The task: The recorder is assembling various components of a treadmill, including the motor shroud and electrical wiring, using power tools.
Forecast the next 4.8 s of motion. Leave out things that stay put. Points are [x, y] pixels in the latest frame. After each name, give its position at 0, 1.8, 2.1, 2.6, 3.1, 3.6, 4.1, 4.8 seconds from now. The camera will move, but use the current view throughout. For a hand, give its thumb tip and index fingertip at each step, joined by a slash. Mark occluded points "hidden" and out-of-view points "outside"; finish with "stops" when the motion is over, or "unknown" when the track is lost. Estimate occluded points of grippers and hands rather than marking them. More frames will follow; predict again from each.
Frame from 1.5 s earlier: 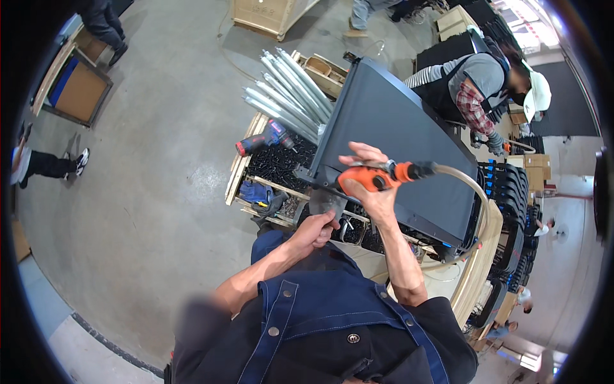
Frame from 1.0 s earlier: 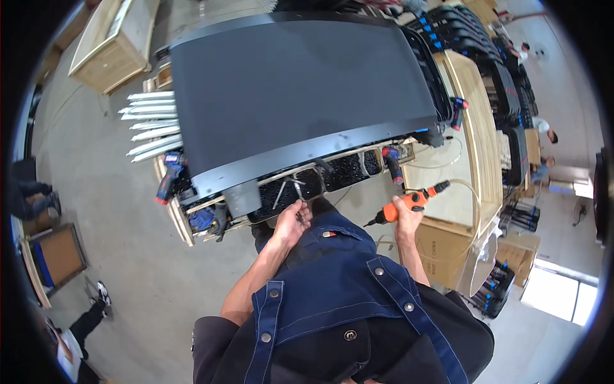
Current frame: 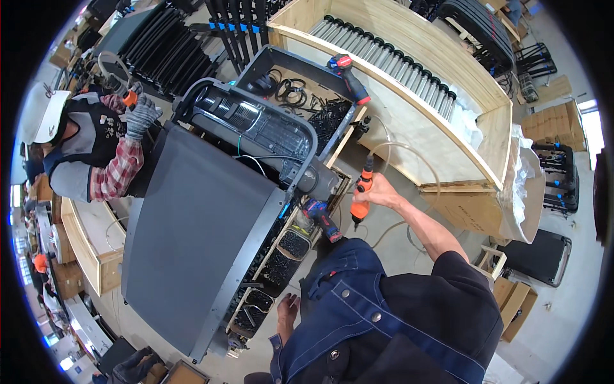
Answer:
orange pneumatic screwdriver: [362, 195] [343, 159] stops
steel roller with black pulley: hidden [437, 142] [440, 133] [444, 102] [370, 157] [342, 173] [332, 158] [347, 175]
black rubber drive belt loop: hidden hidden hidden hidden hidden [287, 89] [284, 86] [323, 140]
left hand: [286, 295]/[289, 292] [373, 257]/[368, 260] [388, 252]/[385, 255] [389, 157]/[386, 158] [435, 150]/[415, 124] [346, 161]/[346, 158] [320, 140]/[312, 140] [331, 150]/[309, 156]
right hand: [357, 199]/[361, 190] [433, 159]/[433, 162] [429, 153]/[430, 156] [442, 98]/[438, 97] [449, 132]/[432, 141] [284, 101]/[280, 96] [286, 83]/[283, 86] [336, 138]/[334, 135]

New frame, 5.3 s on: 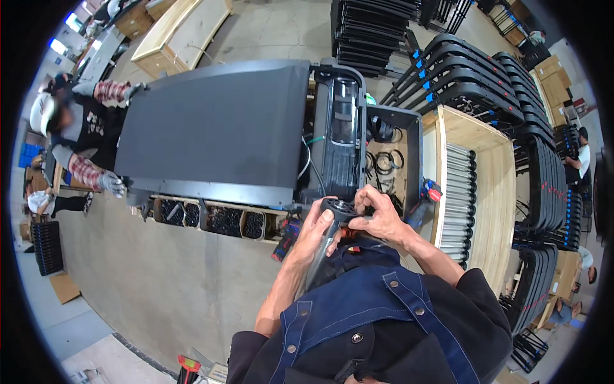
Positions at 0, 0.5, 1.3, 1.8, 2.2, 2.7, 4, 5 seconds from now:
steel roller with black pulley: [322, 245] [268, 81] [280, 64] hidden hidden hidden hidden hidden
black rubber drive belt loop: [345, 208] [346, 79] hidden hidden hidden hidden hidden hidden
left hand: [332, 212]/[337, 200] [337, 74]/[330, 65] [264, 93]/[256, 87] [283, 214]/[281, 213] [293, 215]/[289, 218] [313, 211]/[309, 214] [309, 208]/[302, 206] [300, 196]/[313, 196]
right hand: [348, 227]/[362, 205] [339, 74]/[343, 78] [275, 49]/[288, 60] [283, 52]/[293, 61] [307, 58]/[316, 65] [332, 69]/[337, 77] [371, 196]/[371, 190] [332, 213]/[331, 210]

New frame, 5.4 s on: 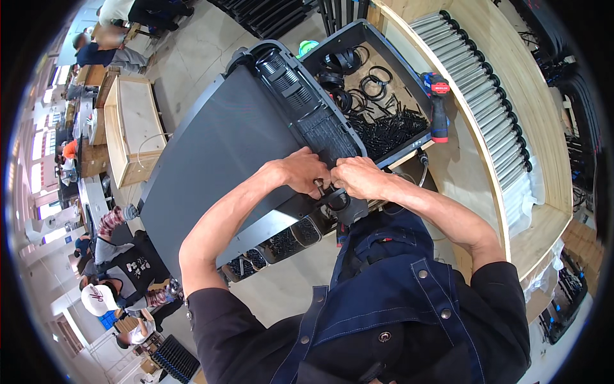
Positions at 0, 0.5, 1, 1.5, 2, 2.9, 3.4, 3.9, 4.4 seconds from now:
blue and red cordless drill with long bit: [437, 103] [437, 103] [464, 127] [430, 173] [429, 163] [425, 148] [420, 146] [419, 141] [421, 139]
left hand: [316, 198]/[322, 188] [318, 197]/[315, 192] [320, 194]/[319, 190] [320, 195]/[319, 190] [320, 194]/[318, 191] [320, 195]/[319, 189] [320, 196]/[324, 182] [281, 174]/[271, 160] [289, 201]/[275, 191]
right hand: [349, 186]/[343, 183] [413, 127]/[417, 117] [448, 134]/[452, 122] [426, 192]/[419, 172] [428, 184]/[418, 171] [426, 172]/[420, 162] [423, 167]/[413, 160] [421, 164]/[414, 159] [425, 159]/[416, 154]

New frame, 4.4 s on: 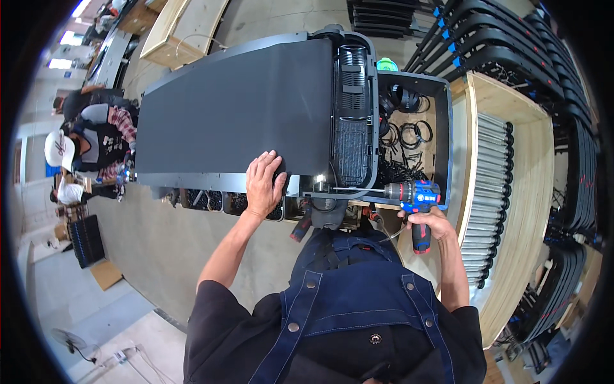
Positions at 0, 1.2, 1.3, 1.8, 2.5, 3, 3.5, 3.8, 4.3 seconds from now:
blue and red cordless drill with long bit: [418, 202] [469, 175] [446, 171] [454, 171] stops
left hand: [284, 173]/[279, 158] [295, 166]/[286, 153] [288, 171]/[281, 157] [206, 165]/[204, 153] [186, 167]/[184, 157] [186, 166]/[182, 157] [186, 166]/[182, 158] [181, 169]/[178, 160] [169, 167]/[167, 161]
right hand: [412, 219]/[407, 210] [433, 195]/[453, 187] [402, 206]/[412, 196] [291, 199]/[296, 193] [286, 170]/[292, 167] [302, 169]/[300, 167] [280, 163]/[273, 159] [289, 163]/[283, 157] [291, 162]/[284, 157]

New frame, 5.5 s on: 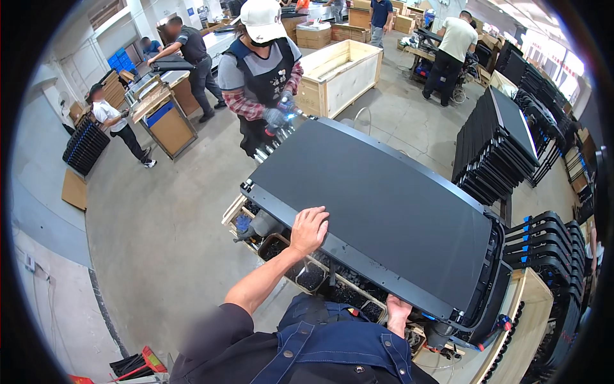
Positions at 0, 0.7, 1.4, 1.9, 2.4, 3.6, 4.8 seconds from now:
black treadmill deck: [379, 211] [379, 211] [379, 211] [379, 211] [379, 211] [377, 215] [409, 228]
right hand: [411, 290]/[408, 283] [411, 290]/[407, 283] [411, 290]/[407, 284] [411, 290]/[407, 284] [411, 290]/[407, 284] [396, 287]/[392, 281] [351, 320]/[346, 316]

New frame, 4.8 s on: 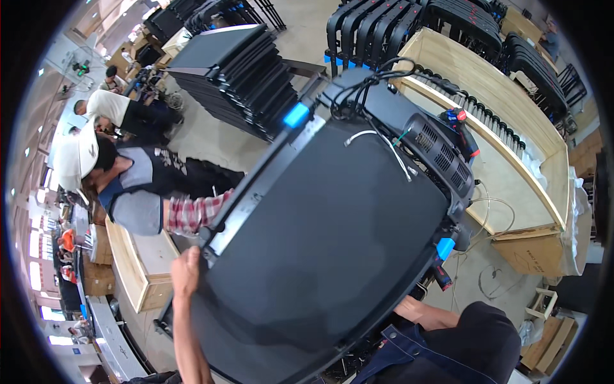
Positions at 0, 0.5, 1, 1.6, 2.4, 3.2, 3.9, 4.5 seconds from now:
blue and red cordless drill with short bit: [440, 275] [440, 275] [440, 275] [432, 261] [467, 276] [467, 272] [479, 242] [493, 220]
black treadmill deck: [317, 240] [337, 250] [330, 253] stops
small black L-shaped bracket: hidden hidden [374, 286] [379, 272] [379, 272] [379, 272] [367, 265] [450, 259]
small black L-shaped bracket: hidden hidden [364, 245] [371, 235] stops
left hand: [195, 241]/[194, 251] [265, 288]/[251, 279] [307, 358]/[289, 352] [412, 309]/[408, 306] [405, 298]/[402, 299] [415, 309]/[421, 302] [350, 267]/[342, 272] [427, 266]/[420, 269]
right hand: [406, 305]/[400, 309] [405, 319]/[406, 322] [415, 332]/[405, 315] [426, 272]/[436, 248] [487, 282]/[467, 273] [469, 284]/[459, 274] [475, 256]/[468, 248] [489, 237]/[480, 223]

